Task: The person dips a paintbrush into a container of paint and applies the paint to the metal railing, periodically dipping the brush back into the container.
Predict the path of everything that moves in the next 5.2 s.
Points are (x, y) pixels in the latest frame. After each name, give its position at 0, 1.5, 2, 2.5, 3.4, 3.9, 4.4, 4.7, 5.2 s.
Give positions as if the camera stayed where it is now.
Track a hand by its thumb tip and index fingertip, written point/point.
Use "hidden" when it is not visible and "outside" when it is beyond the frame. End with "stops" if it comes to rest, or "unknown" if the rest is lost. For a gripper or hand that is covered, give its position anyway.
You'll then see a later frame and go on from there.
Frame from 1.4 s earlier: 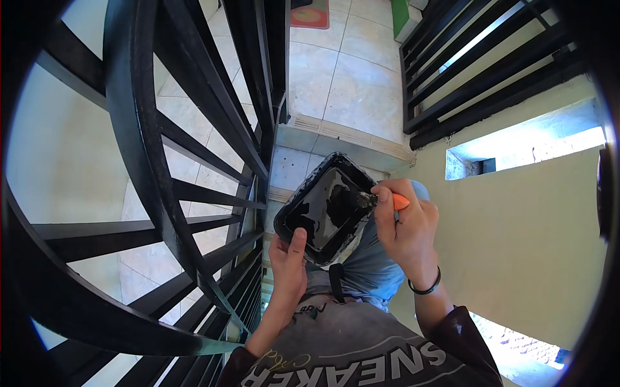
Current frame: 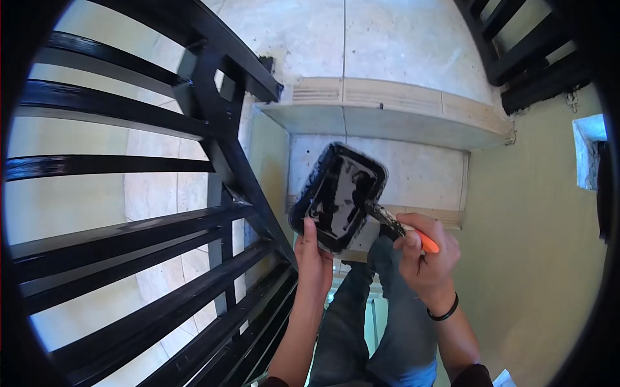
black plastic paint container: (339, 197) (322, 159) (326, 153) stops
paintbrush with orange-tipped handle: (395, 224) (351, 158) (348, 165) (349, 166) (359, 154) (350, 151) (290, 136) (265, 145) (268, 148)
left hand: (306, 220)/(321, 212) (307, 183)/(312, 181) (315, 180)/(314, 184) (305, 184)/(314, 187) (408, 213)/(403, 208) (413, 201)/(405, 199) (410, 201)/(400, 203) stops
right hand: (400, 227)/(400, 219) (356, 164)/(354, 155) (352, 177)/(349, 161) (355, 179)/(352, 166) (372, 146)/(366, 151) (358, 154)/(355, 148) (325, 114)/(304, 130) (292, 124)/(279, 140) (294, 125)/(283, 138)

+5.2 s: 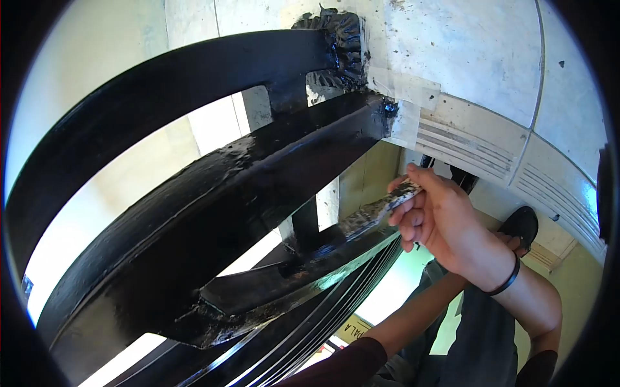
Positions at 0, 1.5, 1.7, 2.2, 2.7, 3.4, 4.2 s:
paintbrush with orange-tipped handle: (366, 217) (342, 232) (334, 244) (374, 224) (379, 218) (383, 217) (394, 225)
right hand: (414, 163)/(393, 189) (404, 164)/(376, 195) (390, 174)/(364, 205) (420, 164)/(396, 191) (424, 167)/(402, 193) (429, 177)/(408, 200) (423, 187)/(407, 204)

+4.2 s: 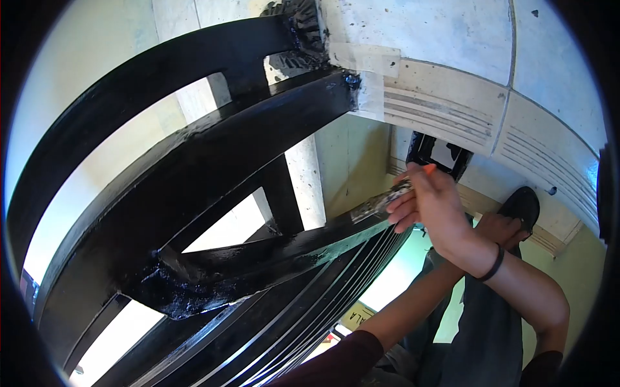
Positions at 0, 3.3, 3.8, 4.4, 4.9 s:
paintbrush with orange-tipped handle: (380, 204) (302, 217) (312, 206) (330, 229) (303, 327)
right hand: (408, 164)/(393, 182) (382, 156)/(341, 187) (392, 146)/(342, 180) (431, 203)/(364, 193) (328, 357)/(308, 318)

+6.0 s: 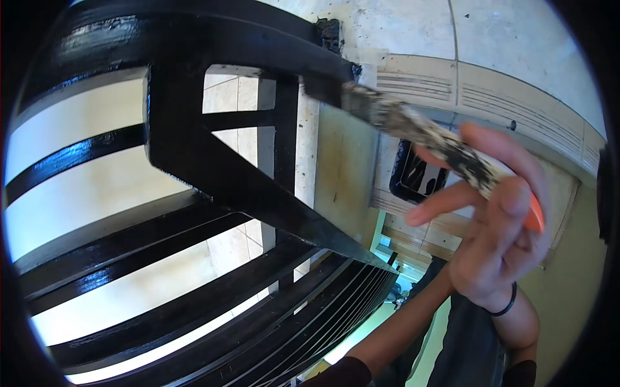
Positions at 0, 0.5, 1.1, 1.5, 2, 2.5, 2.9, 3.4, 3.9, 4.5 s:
paintbrush with orange-tipped handle: (424, 136) (384, 123) (380, 117) (368, 206) (376, 154) (371, 128) (362, 200) (366, 160) (378, 123) (361, 203)
right hand: (522, 191)/(466, 124) (463, 122)/(408, 108) (429, 116)/(395, 108) (384, 248)/(378, 206) (393, 204)/(382, 162) (412, 162)/(384, 131) (392, 223)/(372, 196) (407, 171)/(378, 157) (396, 175)/(382, 143) (378, 244)/(370, 200)

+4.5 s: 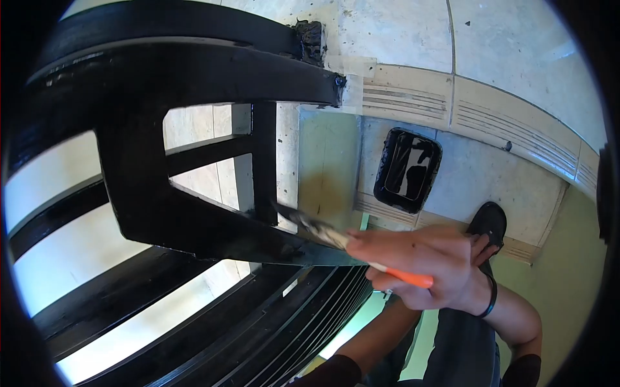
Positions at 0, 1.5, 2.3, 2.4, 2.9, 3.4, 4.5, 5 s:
paintbrush with orange-tipped handle: (349, 244) (378, 328) (356, 332) (365, 329) (371, 293) (368, 198) (285, 170) (331, 195)
left hand: (493, 250)/(481, 246) (390, 235)/(399, 228) (380, 288)/(388, 288) (377, 289)/(386, 289) (384, 287)/(391, 286) (394, 290)/(395, 290) (410, 301)/(401, 293) (409, 305)/(402, 297)
right hand: (366, 282)/(358, 242) (397, 355)/(398, 327) (378, 372)/(373, 337) (388, 370)/(379, 334) (410, 298)/(388, 275) (422, 157)/(391, 180) (337, 125)/(313, 153) (361, 150)/(346, 180)

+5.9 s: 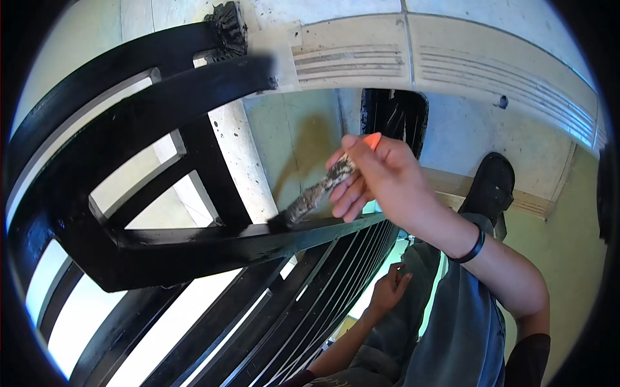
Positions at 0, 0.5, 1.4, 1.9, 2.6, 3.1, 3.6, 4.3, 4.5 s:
black plastic paint container: (394, 121) (394, 121) (394, 121) (394, 121) (388, 135) (390, 131) (394, 177) outside outside
paintbrush with orange-tipped handle: (325, 186) (325, 197) (404, 237) (497, 386) (499, 271) (512, 258) (508, 292) hidden hidden
left hand: (409, 275)/(402, 266) (401, 261)/(401, 257) (384, 233)/(398, 225) (387, 188)/(401, 175) (369, 151)/(384, 166) (361, 149)/(380, 146) (363, 197)/(374, 174) outside outside
right hand: (351, 137)/(337, 167) (379, 150)/(353, 179) (468, 242)/(437, 225) unknown

